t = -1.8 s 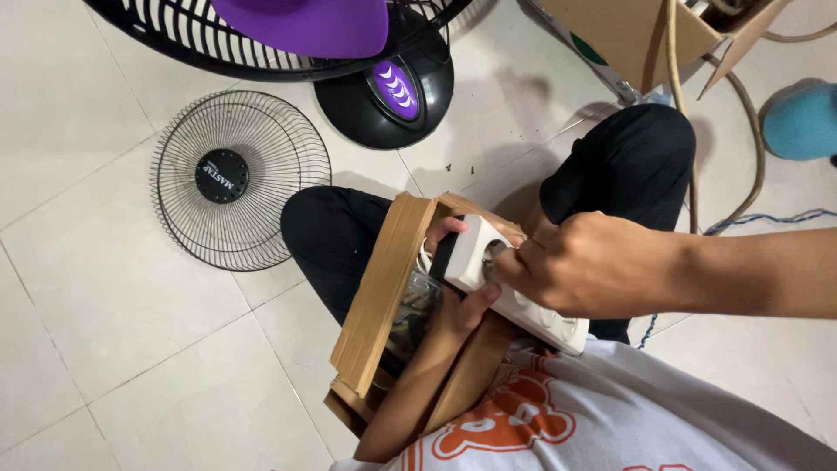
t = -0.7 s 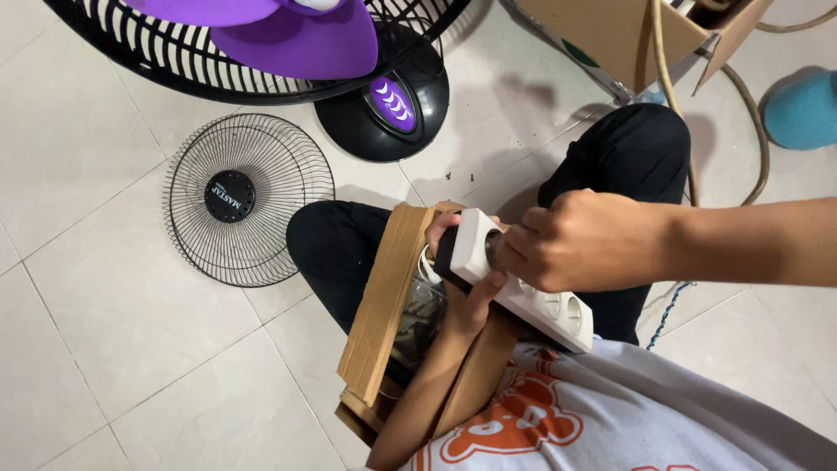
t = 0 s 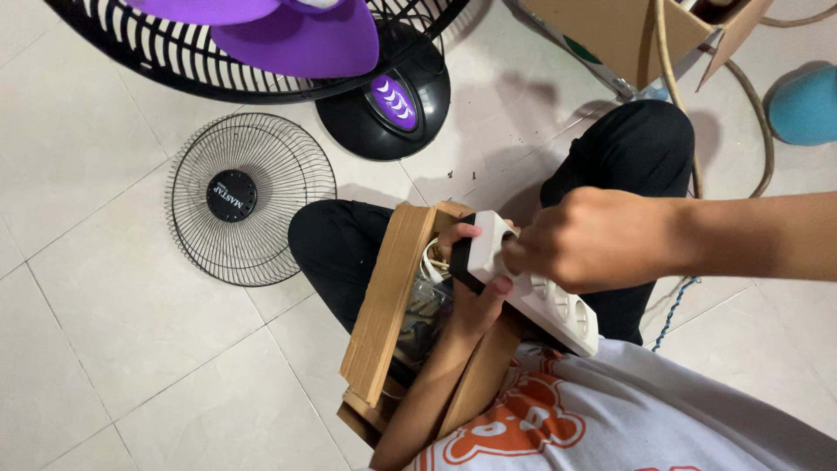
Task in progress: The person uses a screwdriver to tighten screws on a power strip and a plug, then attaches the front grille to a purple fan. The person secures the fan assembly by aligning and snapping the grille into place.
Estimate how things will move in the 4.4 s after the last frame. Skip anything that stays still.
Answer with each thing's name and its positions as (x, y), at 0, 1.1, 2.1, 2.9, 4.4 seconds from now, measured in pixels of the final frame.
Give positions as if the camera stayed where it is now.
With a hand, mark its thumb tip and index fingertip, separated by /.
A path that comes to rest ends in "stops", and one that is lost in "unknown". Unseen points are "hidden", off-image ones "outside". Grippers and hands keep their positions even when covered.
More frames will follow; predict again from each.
white four-socket power strip: (528, 285) (528, 282) (528, 274) (414, 220) (376, 236)
black-handled screwdriver: hidden hidden (544, 237) (485, 231) (463, 151)
left hand: (507, 287)/(471, 228) (479, 282)/(453, 219) (494, 276)/(461, 216) (432, 234)/(433, 193) (394, 248)/(402, 205)
right hand: (536, 262)/(512, 255) (528, 268)/(521, 259) (506, 239)/(516, 254) (472, 287)/(475, 216) (450, 165)/(443, 161)

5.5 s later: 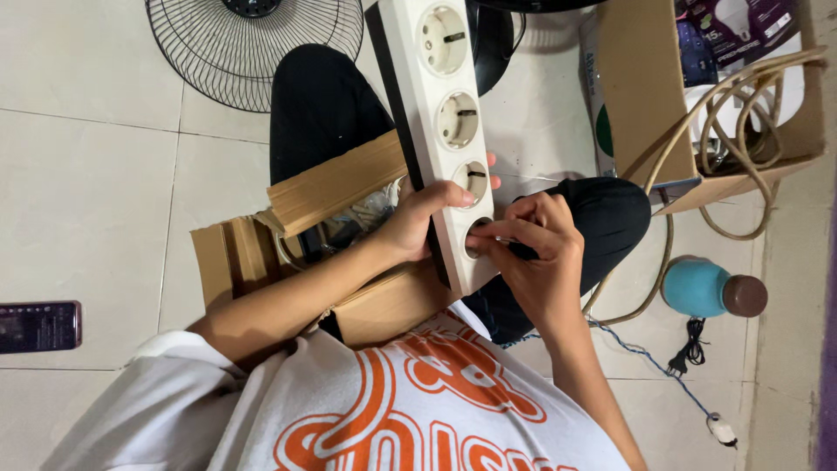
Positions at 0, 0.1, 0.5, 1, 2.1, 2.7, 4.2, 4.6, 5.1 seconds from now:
white four-socket power strip: (446, 141) (447, 144) (462, 133) (454, 167) (427, 134) stops
black-handled screwdriver: (523, 249) (521, 252) (531, 271) (520, 294) hidden (553, 230) (504, 217) stops
left hand: (462, 198)/(482, 153) (463, 196)/(485, 154) (468, 201)/(503, 157) (460, 236)/(494, 182) (433, 178)/(471, 146) (439, 170)/(473, 140) (437, 172)/(472, 140) (438, 174)/(469, 139) (440, 178)/(474, 146)
right hand: (475, 245)/(480, 229) (476, 248)/(477, 230) (483, 258)/(483, 242) (469, 288)/(476, 272) (561, 207)/(549, 213) (549, 225)/(581, 223) (532, 233)/(534, 190) (517, 207)/(520, 204) (524, 224)/(532, 208)

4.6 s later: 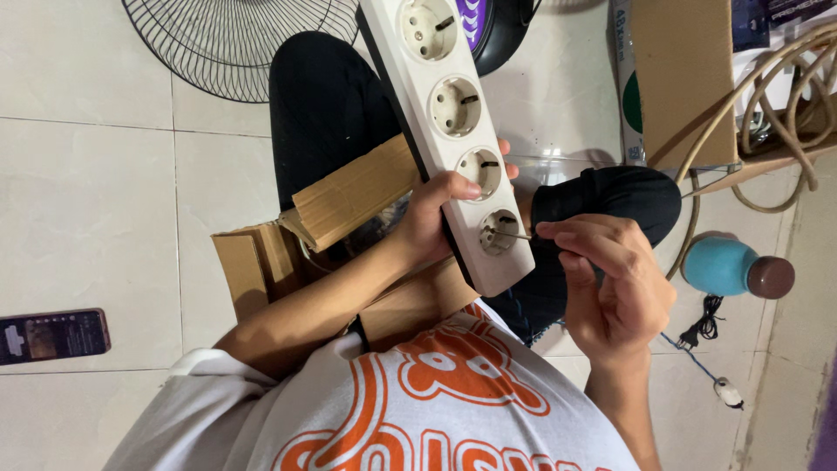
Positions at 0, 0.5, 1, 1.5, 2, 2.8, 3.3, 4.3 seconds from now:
white four-socket power strip: (458, 137) (459, 140) (476, 146) (478, 160) (476, 158) (465, 144) stops
black-handled screwdriver: (547, 243) (547, 252) (569, 257) (566, 265) (567, 270) (577, 267) (570, 258) (576, 240)
left hand: (468, 188)/(500, 143) (471, 191)/(506, 151) (485, 189)/(521, 153) (488, 195)/(525, 160) (488, 197)/(525, 162) (481, 198)/(510, 147) (482, 197)/(510, 141) (480, 193)/(500, 132)
right hand: (565, 234)/(571, 233) (574, 255)/(587, 241) (576, 266)/(611, 264) (563, 265)/(606, 266) (561, 270)/(603, 272) (569, 262)/(612, 267) (578, 259)/(614, 261) (586, 232)/(622, 241)

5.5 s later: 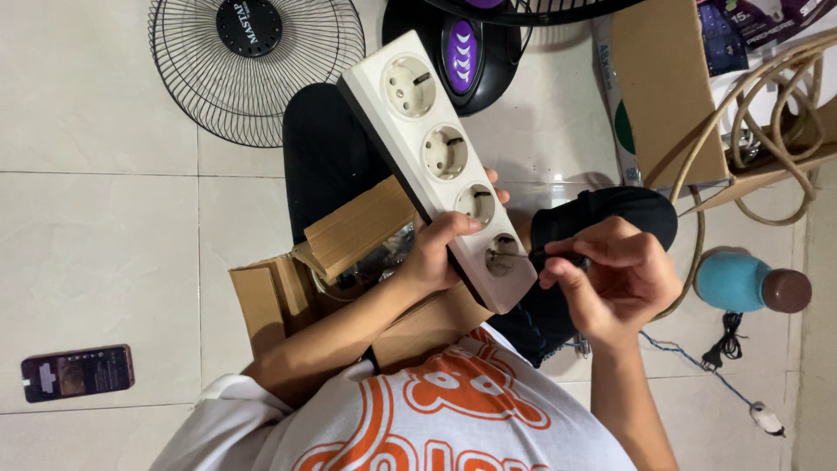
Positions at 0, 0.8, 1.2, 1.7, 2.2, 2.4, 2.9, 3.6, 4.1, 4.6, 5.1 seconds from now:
white four-socket power strip: (449, 178) (455, 179) (453, 176) (456, 176) (454, 175) (455, 176) (451, 179) (463, 189) (476, 185) stops
black-handled screwdriver: (547, 258) (549, 260) (549, 267) (552, 265) (551, 256) (557, 264) (551, 280) (573, 278) (552, 285) (551, 287) (553, 275)
left hand: (466, 225)/(482, 171) (472, 224)/(491, 173) (470, 224)/(487, 172) (477, 224)/(487, 168) (475, 224)/(487, 168) (478, 224)/(488, 168) (474, 231)/(480, 174) (482, 247)/(491, 182) (493, 245)/(500, 184) stops
right hand: (558, 251)/(590, 252) (558, 265)/(586, 258) (561, 271)/(586, 264) (571, 270)/(590, 260) (584, 264)/(584, 254) (579, 258)/(605, 262) (562, 284)/(574, 280) (574, 291)/(590, 281) (554, 298)/(581, 305) (548, 297)/(568, 297) (582, 303)/(574, 274)

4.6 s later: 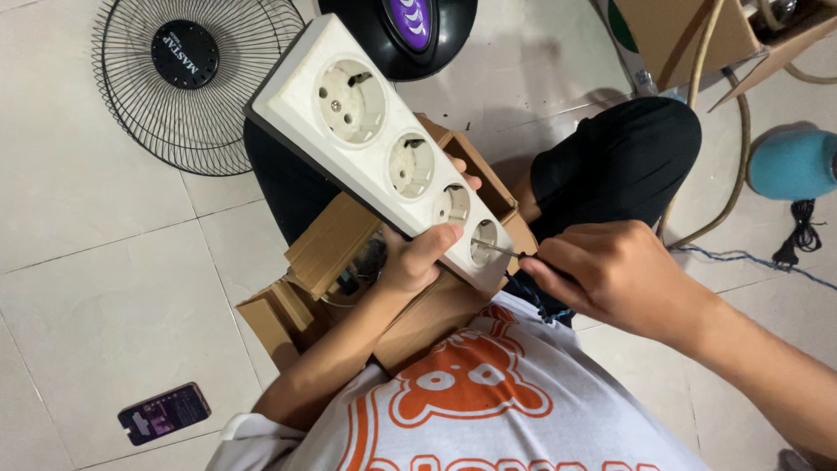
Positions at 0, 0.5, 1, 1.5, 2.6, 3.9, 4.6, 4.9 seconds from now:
white four-socket power strip: (411, 175) (409, 176) (419, 168) (425, 164) (433, 167) (443, 186) (450, 182) (461, 187)
black-handled screwdriver: (523, 258) (512, 247) (527, 263) (512, 250) (506, 250) (534, 254) hidden hidden
left hand: (450, 231)/(439, 160) (449, 230)/(438, 161) (452, 225)/(444, 160) (453, 225)/(445, 157) (455, 228)/(451, 160) (466, 238)/(455, 169) (472, 236)/(456, 167) (475, 242)/(464, 170)
right hand: (522, 270)/(545, 263) (554, 269)/(531, 242) (524, 282)/(534, 255) (539, 271)/(527, 248) (514, 266)/(509, 252) (512, 264)/(516, 257) (519, 279)/(523, 261) (514, 264)/(518, 253)

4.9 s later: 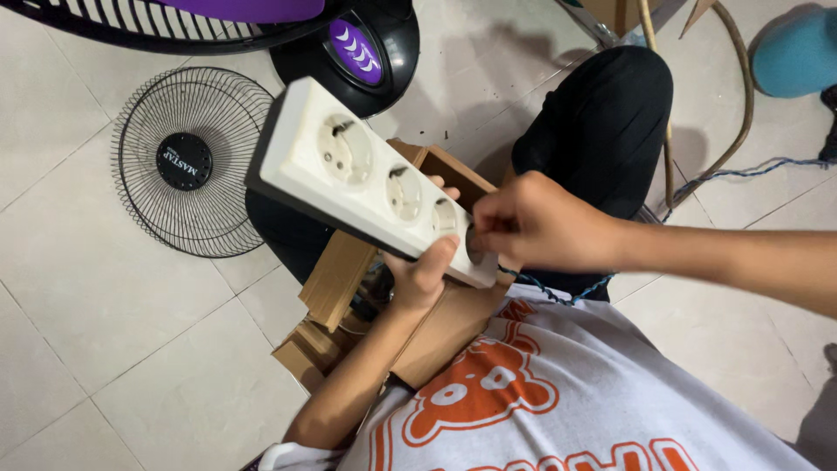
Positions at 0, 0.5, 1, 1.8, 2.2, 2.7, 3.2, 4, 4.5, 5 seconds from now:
white four-socket power strip: (398, 196) (391, 191) (383, 229) (518, 132) (506, 53) (487, 20) (503, 24) stops
black-handled screwdriver: hidden hidden (488, 245) (594, 203) hidden hidden hidden hidden (714, 234) (730, 192)
blue twisted power cord: (693, 184) (693, 184) (693, 184) (693, 184) (693, 184) (683, 202) (627, 184) (617, 197) (605, 112) (570, 106)
left hand: (447, 240)/(416, 178) (440, 231)/(407, 175) (439, 257)/(384, 181) (498, 168)/(529, 147) (514, 166)/(529, 161) (524, 174)/(524, 153) (492, 125)/(492, 113) (640, 204)/(660, 186) (655, 69)/(653, 99) outside/(670, 8)
right hand: (484, 248)/(487, 237) (491, 251)/(489, 247) (493, 242)/(508, 246) (515, 264)/(577, 227) (504, 75)/(508, 88) (464, 74)/(503, 55) (571, 172)/(587, 180) (617, 139)/(634, 166) (763, 208)/(729, 206) (740, 168)/(731, 174)

